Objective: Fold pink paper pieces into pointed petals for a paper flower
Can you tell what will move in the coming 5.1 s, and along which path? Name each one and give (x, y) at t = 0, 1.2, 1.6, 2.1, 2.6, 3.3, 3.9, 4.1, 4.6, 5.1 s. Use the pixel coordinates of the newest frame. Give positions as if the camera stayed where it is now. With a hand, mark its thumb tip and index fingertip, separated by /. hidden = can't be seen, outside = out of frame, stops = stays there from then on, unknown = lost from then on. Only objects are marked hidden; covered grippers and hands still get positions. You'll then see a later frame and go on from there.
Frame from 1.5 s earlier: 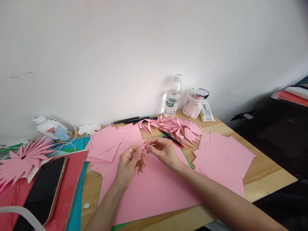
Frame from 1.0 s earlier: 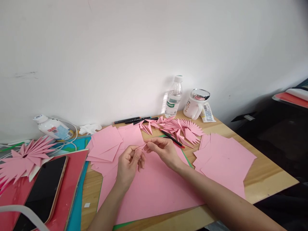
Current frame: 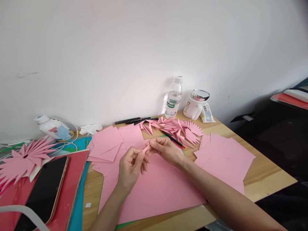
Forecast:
small folded pink paper petal: (146, 148) (149, 153) (143, 147) (157, 135) hidden hidden hidden hidden hidden hidden
creased pink paper square: (132, 136) (132, 136) (132, 136) (132, 136) (132, 136) (138, 140) (130, 142) (131, 142) (127, 140) (132, 143)
black-handled scissors: hidden hidden (164, 148) (164, 148) (164, 148) (164, 148) (161, 147) (160, 146) (154, 133) (159, 135)
left hand: (144, 152)/(144, 158) (150, 154)/(149, 158) (145, 150)/(141, 152) (136, 151)/(137, 147) (127, 156)/(136, 146) (141, 154)/(143, 145) (123, 143)/(123, 142) (123, 141)/(123, 141) (127, 142)/(124, 139) (133, 146)/(135, 151)
right hand: (151, 142)/(147, 149) (148, 145)/(150, 148) (144, 149)/(147, 154) (159, 131)/(161, 133) (156, 134)/(152, 133) (148, 143)/(145, 140) (166, 143)/(159, 141) (167, 145)/(161, 147) (154, 139)/(149, 131) (152, 141)/(150, 134)

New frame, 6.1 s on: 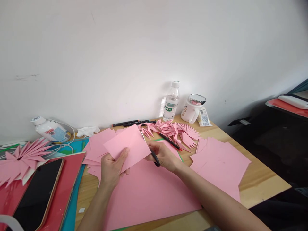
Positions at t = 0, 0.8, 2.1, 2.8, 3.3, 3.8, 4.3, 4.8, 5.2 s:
creased pink paper square: (128, 147) (127, 147) (127, 147) (127, 147) (127, 146) (129, 146) (128, 145) (125, 140) (143, 153)
black-handled scissors: (151, 151) (152, 152) (153, 151) (153, 151) (155, 145) (157, 146) (158, 145) (161, 149) (161, 149)
left hand: (129, 151)/(127, 163) (128, 149)/(125, 160) (130, 152)/(126, 160) (131, 153)/(126, 158) (130, 151)/(126, 158) (129, 149)/(129, 159) (116, 145)/(131, 154) (126, 147)/(132, 150) (127, 156)/(138, 143)
right hand: (143, 161)/(143, 154) (143, 162)/(146, 155) (144, 162)/(147, 157) (143, 160)/(143, 157) (152, 150)/(149, 144) (164, 148)/(161, 150) (166, 148)/(164, 150) (154, 144)/(151, 137) (148, 148)/(145, 136)

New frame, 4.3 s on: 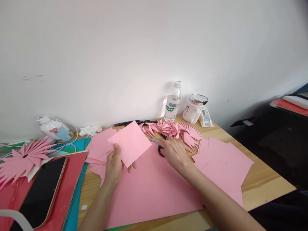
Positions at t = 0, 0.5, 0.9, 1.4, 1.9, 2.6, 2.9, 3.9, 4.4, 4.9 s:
creased pink paper square: (130, 144) (127, 139) (145, 152) (142, 150) (148, 151) (140, 145) (138, 144) (143, 144) (138, 149) (138, 150)
left hand: (118, 143)/(133, 152) (128, 146)/(134, 149) (128, 155)/(140, 142) (134, 148)/(136, 146) (144, 158)/(147, 164) (137, 152)/(140, 158) (136, 151)/(138, 156) (142, 167)/(123, 131) (137, 151)/(129, 140) (136, 152)/(134, 150)
right hand: (167, 148)/(165, 149) (155, 144)/(153, 136) (150, 146)/(146, 136) (150, 147)/(149, 136) (156, 138)/(155, 136) (159, 134)/(156, 131) (158, 135)/(155, 133) (152, 139)/(150, 144) (145, 149)/(147, 139) (144, 149)/(149, 149)

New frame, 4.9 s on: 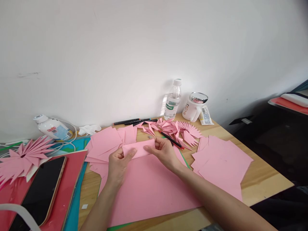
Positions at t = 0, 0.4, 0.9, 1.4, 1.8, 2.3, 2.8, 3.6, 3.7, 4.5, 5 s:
creased pink paper square: (139, 149) (139, 149) (140, 151) (140, 151) (140, 151) (140, 150) (144, 158) (141, 151) (140, 152) (139, 156) (139, 160)
left hand: (136, 150)/(135, 149) (136, 150)/(136, 149) (134, 148)/(137, 147) (134, 148)/(137, 148) (133, 148)/(136, 149) (132, 147)/(136, 147) (144, 157)/(144, 161) (138, 151)/(138, 157) (138, 151)/(138, 155) (146, 159)/(142, 158) (146, 165)/(143, 164)
right hand: (144, 147)/(149, 148) (144, 147)/(147, 145) (146, 146)/(148, 146) (146, 146)/(149, 147) (146, 145)/(149, 143) (148, 143)/(151, 144) (147, 149)/(151, 150) (143, 158)/(144, 150) (143, 155)/(148, 150) (143, 161)/(145, 152) (144, 164)/(142, 150)

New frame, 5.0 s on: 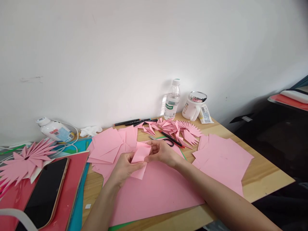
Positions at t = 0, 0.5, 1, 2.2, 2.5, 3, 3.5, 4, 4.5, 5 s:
creased pink paper square: (141, 160) (141, 160) (140, 159) (140, 163) (138, 160) (131, 154) (136, 150) (138, 146) (144, 149) (149, 151)
left hand: (148, 164)/(144, 163) (148, 166)/(144, 164) (148, 163)/(144, 164) (140, 151)/(138, 156) (135, 147)/(132, 146) (127, 145)/(125, 142) (141, 152)/(127, 135) (138, 150)/(124, 134) (139, 151)/(139, 148) (141, 157)/(144, 150)
right hand: (146, 163)/(143, 150) (149, 154)/(148, 143) (149, 147)/(148, 146) (144, 157)/(149, 160) (149, 157)/(152, 159) (142, 169)/(137, 148) (142, 166)/(138, 146) (147, 142)/(149, 152) (149, 140)/(151, 148) (151, 138)/(152, 145)

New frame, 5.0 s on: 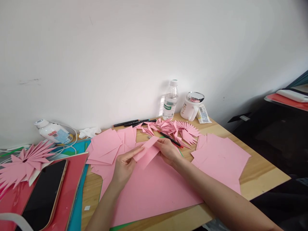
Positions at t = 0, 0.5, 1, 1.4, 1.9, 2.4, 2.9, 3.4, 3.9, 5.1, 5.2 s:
creased pink paper square: (147, 151) (147, 146) (141, 155) (142, 156) (141, 157) (140, 161) (140, 161) (140, 161) (142, 165) (135, 153) (135, 153)
left hand: (140, 158)/(143, 150) (142, 158)/(143, 143) (138, 151)/(137, 147) (139, 152)/(138, 146) (138, 151)/(138, 147) (139, 151)/(136, 146) (138, 152)/(137, 146) (138, 151)/(136, 146) (140, 153)/(138, 149) (126, 145)/(123, 146) (126, 145)/(124, 146)
right hand: (149, 139)/(151, 145) (147, 146)/(145, 139) (142, 157)/(140, 152) (142, 154)/(143, 153) (141, 153)/(146, 157) (140, 157)/(147, 162) (140, 158)/(144, 161) (139, 158)/(145, 161) (140, 159)/(149, 164) (143, 148)/(150, 155) (143, 148)/(150, 155)

